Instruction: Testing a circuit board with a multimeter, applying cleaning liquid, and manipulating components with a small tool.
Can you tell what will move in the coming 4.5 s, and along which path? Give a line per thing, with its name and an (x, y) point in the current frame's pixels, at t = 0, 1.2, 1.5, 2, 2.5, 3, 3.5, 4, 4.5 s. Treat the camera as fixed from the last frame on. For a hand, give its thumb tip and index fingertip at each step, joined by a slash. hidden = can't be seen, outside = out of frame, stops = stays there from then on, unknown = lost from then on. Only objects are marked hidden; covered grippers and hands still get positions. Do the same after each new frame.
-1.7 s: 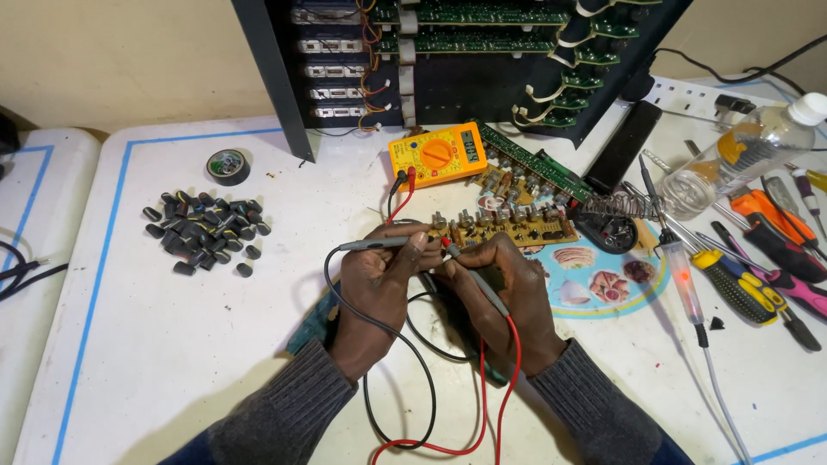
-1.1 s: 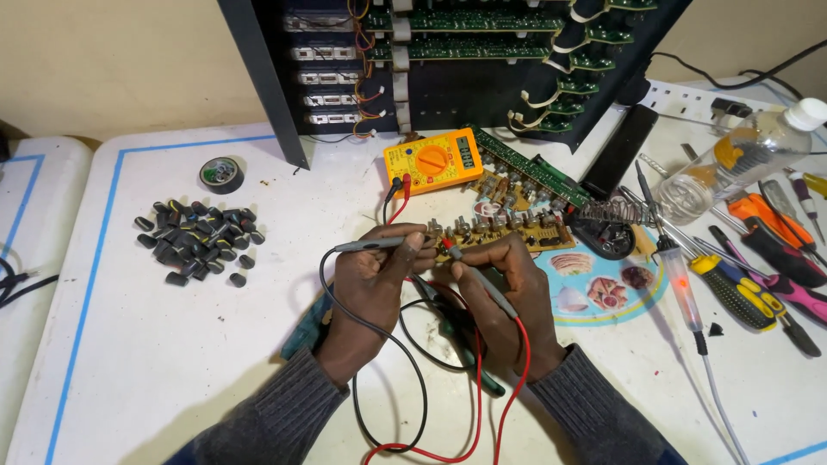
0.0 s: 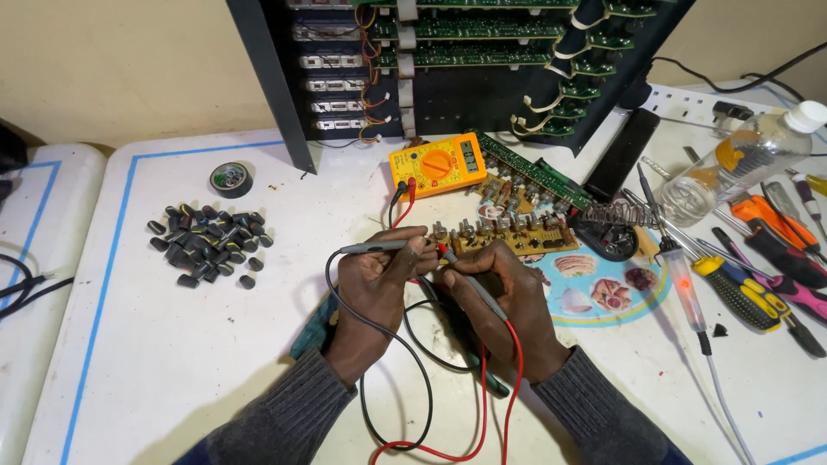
long brown circuit board with potentiometers: (499, 239) (486, 240) (482, 244) (483, 241) (487, 243) (488, 238) (493, 237) (496, 239) (487, 232)
grey test probe with black lead: (379, 245) (398, 226) (391, 226) (374, 213) (385, 216) (383, 216) (384, 215) (390, 219) (401, 220)
grey test probe with red lead: (474, 284) (528, 264) (531, 267) (530, 270) (531, 268) (529, 259) (526, 259) (526, 262) (550, 252)
left hand: (417, 238)/(425, 227) (424, 227)/(431, 236) (417, 224)/(427, 231) (408, 214)/(421, 225) (428, 226)/(435, 230) (427, 228)/(428, 223) (424, 230)/(427, 226) (433, 233)/(435, 230) (439, 230)/(440, 224)
right hand: (451, 275)/(461, 268) (501, 259)/(498, 233) (498, 254)/(498, 238) (506, 250)/(501, 243) (508, 253)/(507, 244) (511, 242)/(506, 229) (509, 242)/(506, 229) (507, 247)/(503, 231) (531, 227)/(533, 198)

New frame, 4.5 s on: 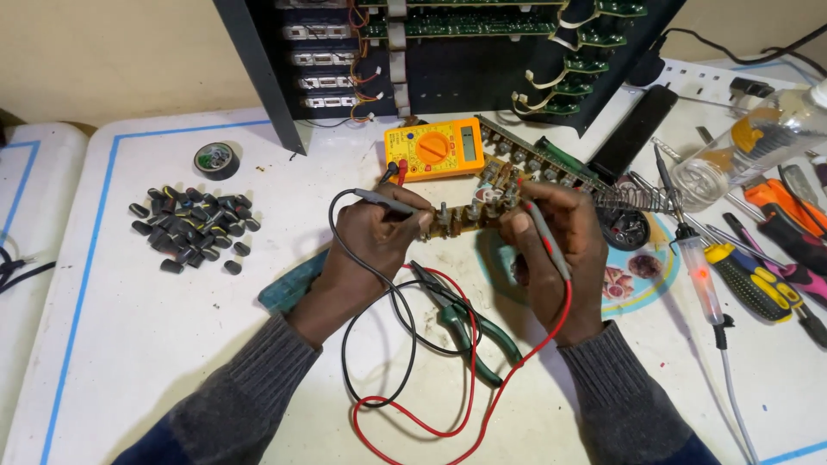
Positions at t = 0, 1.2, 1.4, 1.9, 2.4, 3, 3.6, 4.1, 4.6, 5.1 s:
grey test probe with red lead: (547, 238) (513, 209) (511, 209) (507, 209) (506, 216) (504, 221) (508, 216) stops
right hand: (527, 211)/(530, 180) (476, 205)/(469, 206) (474, 205)/(467, 207) (473, 202)/(469, 212) (470, 208)/(466, 212) (470, 210)/(469, 210) stops

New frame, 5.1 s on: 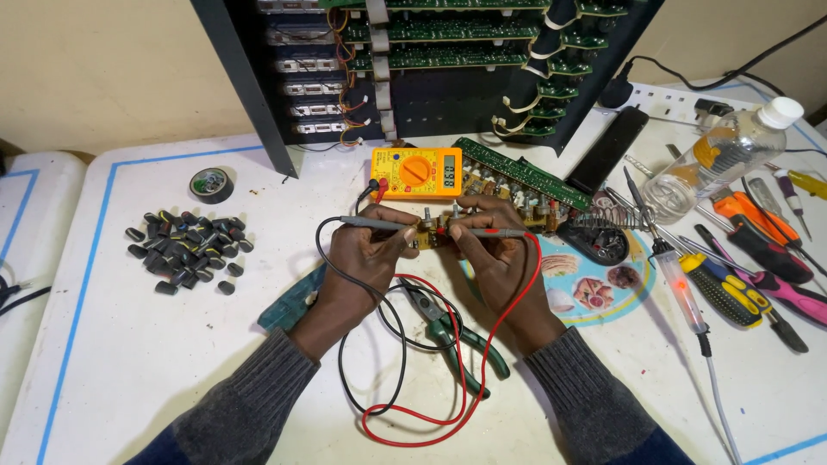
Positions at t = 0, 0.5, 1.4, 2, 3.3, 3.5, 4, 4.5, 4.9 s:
grey test probe with red lead: (490, 232) (490, 232) (488, 233) (500, 228) (486, 225) (487, 226) (490, 233) (476, 258) (475, 259)
right hand: (456, 224)/(454, 224) (456, 226)/(452, 228) (455, 226)/(452, 226) (475, 220)/(474, 216) (451, 219)/(450, 220) (449, 218)/(448, 220) (453, 227)/(457, 218) (447, 244)/(446, 234) (444, 244)/(443, 234)

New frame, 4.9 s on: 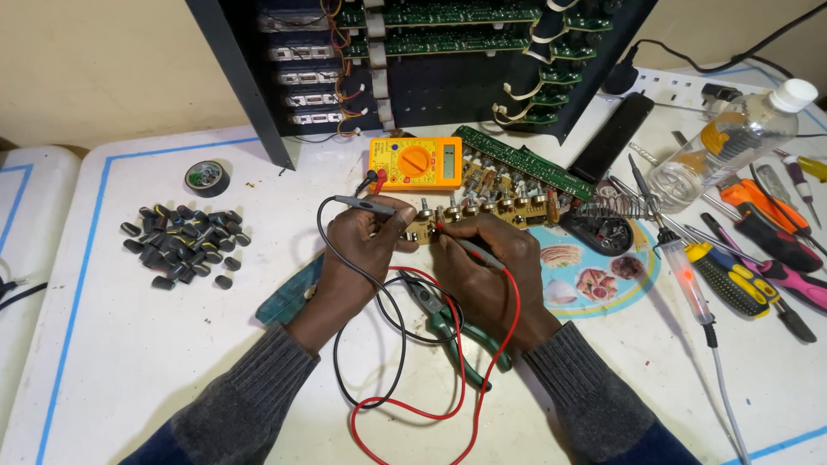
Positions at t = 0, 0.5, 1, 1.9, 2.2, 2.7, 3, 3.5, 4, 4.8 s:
long brown circuit board with potentiometers: (473, 220) (472, 220) (472, 221) (475, 222) (473, 226) (468, 234) (478, 230) (491, 230) (488, 236) (472, 233)
grey test probe with black lead: (371, 205) (367, 207) (368, 207) (366, 208) (366, 210) (367, 215) (363, 204) (475, 198) (470, 209) (478, 216)
grey test probe with red lead: (476, 251) (464, 257) (463, 258) (527, 225) (529, 229) (548, 239) (599, 258) (602, 248) (576, 244) (575, 247)
left hand: (409, 213)/(413, 211) (410, 211)/(415, 210) (408, 211)/(413, 210) (404, 210)/(408, 210) (401, 209)/(406, 211) (408, 199)/(414, 198) (406, 194)/(411, 184) (508, 203)/(513, 198) (503, 211)/(510, 203) (512, 226)/(512, 223)
right hand: (444, 236)/(443, 226) (438, 241)/(432, 243) (440, 242)/(435, 245) (508, 220)/(504, 186) (508, 217)/(506, 184) (522, 219)/(515, 198) (568, 238)/(563, 219) (570, 242)/(570, 216) (544, 259)/(553, 208) (536, 256)/(549, 209)

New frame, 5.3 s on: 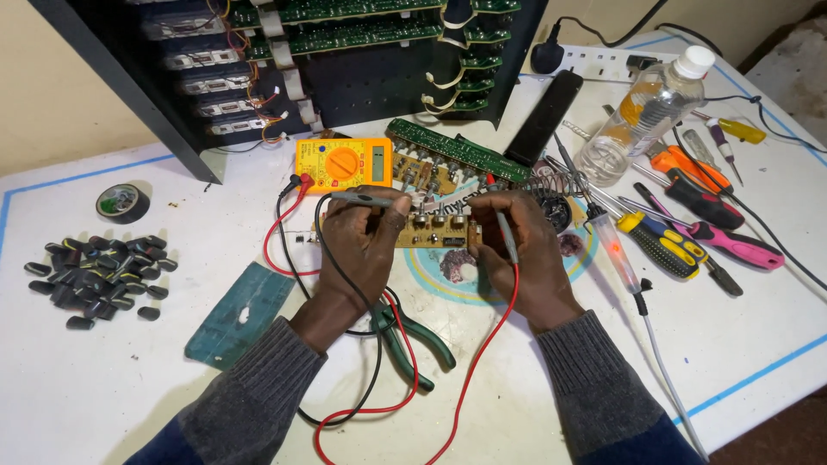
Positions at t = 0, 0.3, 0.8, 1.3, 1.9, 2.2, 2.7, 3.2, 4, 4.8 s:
grey test probe with black lead: (368, 199) (368, 199) (375, 200) (396, 206) (396, 203) (394, 201) (394, 212) (378, 216) (386, 214) (337, 209)
grey test probe with red lead: (505, 232) (505, 233) (504, 233) (497, 248) (488, 249) (487, 249) (477, 265) (476, 261) (485, 241) hidden
left hand: (405, 201)/(407, 198) (403, 200)/(407, 200) (404, 201)/(412, 205) (424, 216)/(415, 219) (428, 216)/(413, 225) (422, 214)/(415, 220) (421, 216)/(400, 204) (409, 220)/(407, 232) (412, 220)/(412, 255) (365, 197)/(375, 198)
right hand: (471, 244)/(474, 198) (473, 246)/(476, 200) (473, 243)/(467, 198) (463, 246)/(457, 234) (456, 243)/(450, 242) (457, 242)/(449, 240) (449, 259)/(447, 253) (447, 255)/(446, 261) (451, 247)/(450, 244) unknown

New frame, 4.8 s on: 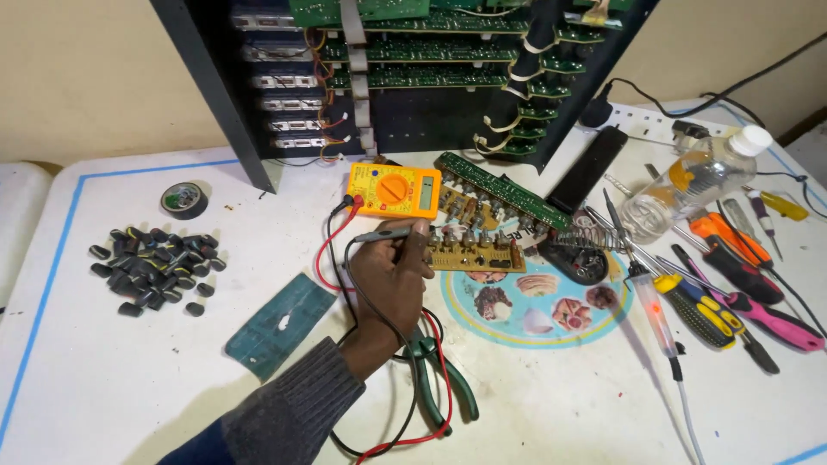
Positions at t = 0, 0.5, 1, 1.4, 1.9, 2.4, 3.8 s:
long brown circuit board with potentiometers: (448, 254) (452, 254) (440, 256) (431, 255) (443, 261) (446, 261) (509, 209)
grey test probe with black lead: (388, 234) (387, 235) (326, 216) (319, 212) (331, 216) (333, 215) hidden
grey test probe with red lead: hidden hidden outside (527, 269) (504, 258) (509, 260) (587, 259)
left hand: (417, 226)/(424, 228) (418, 227)/(425, 229) (365, 199)/(375, 209) (353, 200)/(367, 213) (368, 205)/(378, 207) (369, 205)/(378, 206) (431, 288)/(469, 239)

